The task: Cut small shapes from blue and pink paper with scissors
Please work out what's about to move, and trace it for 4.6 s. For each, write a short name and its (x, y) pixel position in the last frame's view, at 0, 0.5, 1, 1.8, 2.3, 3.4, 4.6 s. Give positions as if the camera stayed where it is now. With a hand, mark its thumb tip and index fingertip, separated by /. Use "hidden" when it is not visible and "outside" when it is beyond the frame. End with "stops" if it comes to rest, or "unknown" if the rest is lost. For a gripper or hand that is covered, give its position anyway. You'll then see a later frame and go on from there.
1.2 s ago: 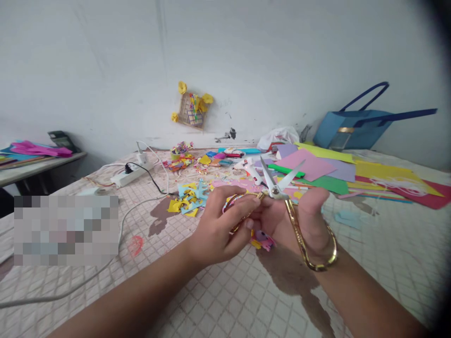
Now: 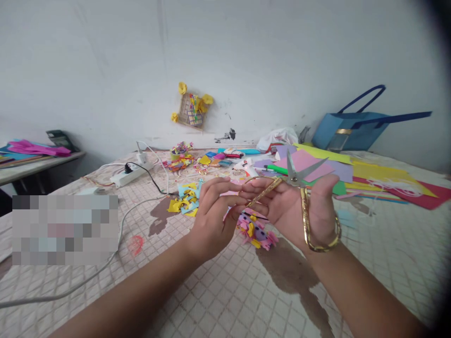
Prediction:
gold-handled scissors: (293, 181) (290, 182) (287, 183) (278, 182) (282, 185) (268, 192) (257, 197)
left hand: (241, 205)/(248, 204) (250, 211)/(247, 208) (250, 211)/(249, 207) (252, 220)/(249, 206) (266, 234)/(256, 215) (251, 214)/(243, 198) (248, 210)/(239, 208)
right hand: (338, 171)/(260, 185) (325, 169)/(259, 187) (321, 171)/(255, 187) (307, 185)/(255, 202) (284, 201)/(259, 203) (248, 221)/(246, 217) (266, 223)/(244, 220)

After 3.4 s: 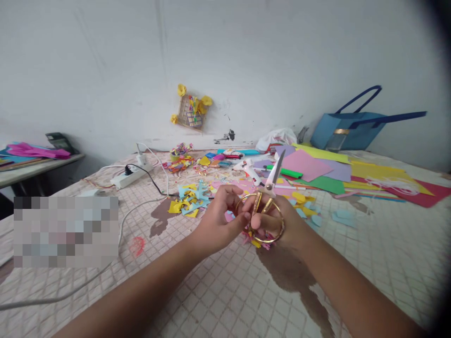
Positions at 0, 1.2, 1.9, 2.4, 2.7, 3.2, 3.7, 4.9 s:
gold-handled scissors: (267, 192) (256, 197) (257, 210) (253, 208) (253, 203) (249, 207) (254, 198) (295, 166)
left hand: (251, 214)/(243, 198) (248, 210)/(239, 208) (246, 218)/(241, 211) (241, 213)/(235, 209) (240, 209)/(233, 205) (237, 212)/(232, 207) (242, 202)/(237, 207) (195, 186)/(196, 187)
right hand: (248, 221)/(246, 217) (265, 223)/(244, 220) (272, 239)/(253, 228) (254, 231)/(252, 231) (251, 226)/(246, 225) (251, 228)/(243, 224) (259, 219)/(246, 230) (297, 165)/(286, 171)

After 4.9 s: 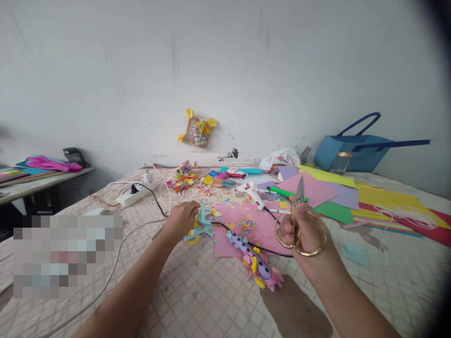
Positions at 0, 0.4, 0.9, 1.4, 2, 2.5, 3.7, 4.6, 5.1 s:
gold-handled scissors: (299, 203) (296, 210) (260, 230) (261, 225) (240, 230) (247, 228) (246, 230) (247, 231) (243, 231)
left hand: (199, 210)/(200, 211) (208, 226)/(209, 212) (210, 216)/(208, 216) (226, 222)/(227, 220) (231, 223)/(230, 221) (234, 225)/(225, 215) (227, 227)/(231, 226) (231, 226)/(232, 227) (224, 220)/(223, 226)
right hand: (300, 204)/(291, 205) (286, 203)/(283, 206) (247, 234)/(252, 236) (249, 232)/(257, 239) (249, 240)/(246, 227) (256, 235)/(254, 222) (254, 238)/(251, 219) (258, 241)/(254, 225) (255, 246)/(253, 236)

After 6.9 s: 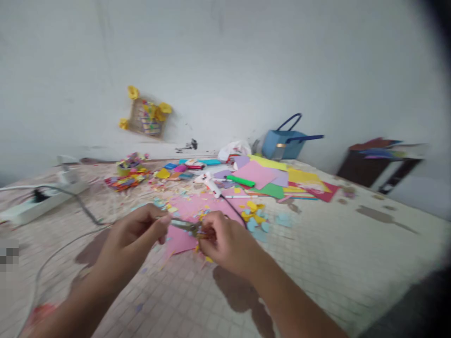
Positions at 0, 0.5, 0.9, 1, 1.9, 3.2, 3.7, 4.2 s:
gold-handled scissors: (195, 228) (192, 222) (191, 229) (194, 231) (203, 229) (204, 241) (209, 229) (210, 239)
right hand: (205, 239)/(205, 230) (198, 230)/(201, 220) (198, 237)/(203, 226) (199, 239)/(204, 227) (204, 231)/(212, 216) (198, 253)/(194, 206) (192, 264)/(207, 194) (200, 269)/(195, 208)

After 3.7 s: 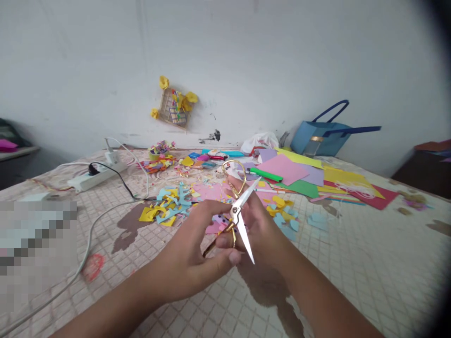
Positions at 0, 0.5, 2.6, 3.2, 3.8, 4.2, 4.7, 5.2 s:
gold-handled scissors: (235, 211) (238, 219) hidden (214, 225) (222, 226) (233, 224) (253, 198) (251, 204)
left hand: (233, 247)/(234, 211) (231, 247)/(217, 185) (211, 220)/(198, 178) (213, 216)/(185, 170) (214, 222)/(204, 173) (212, 236)/(203, 181) (201, 219)/(206, 193) (217, 238)/(224, 208)
right hand: (217, 242)/(234, 176) (228, 247)/(222, 187) unknown

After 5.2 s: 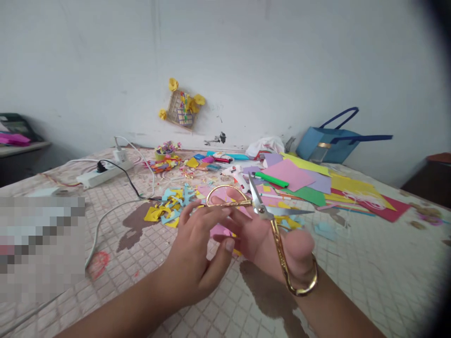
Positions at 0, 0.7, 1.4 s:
gold-handled scissors: (263, 210) (243, 233) (232, 223)
left hand: (224, 242)/(234, 213) (218, 236)/(221, 203) (215, 212)/(215, 215)
right hand: (299, 238)/(226, 194) (217, 275)/(198, 233) (217, 235)/(207, 238)

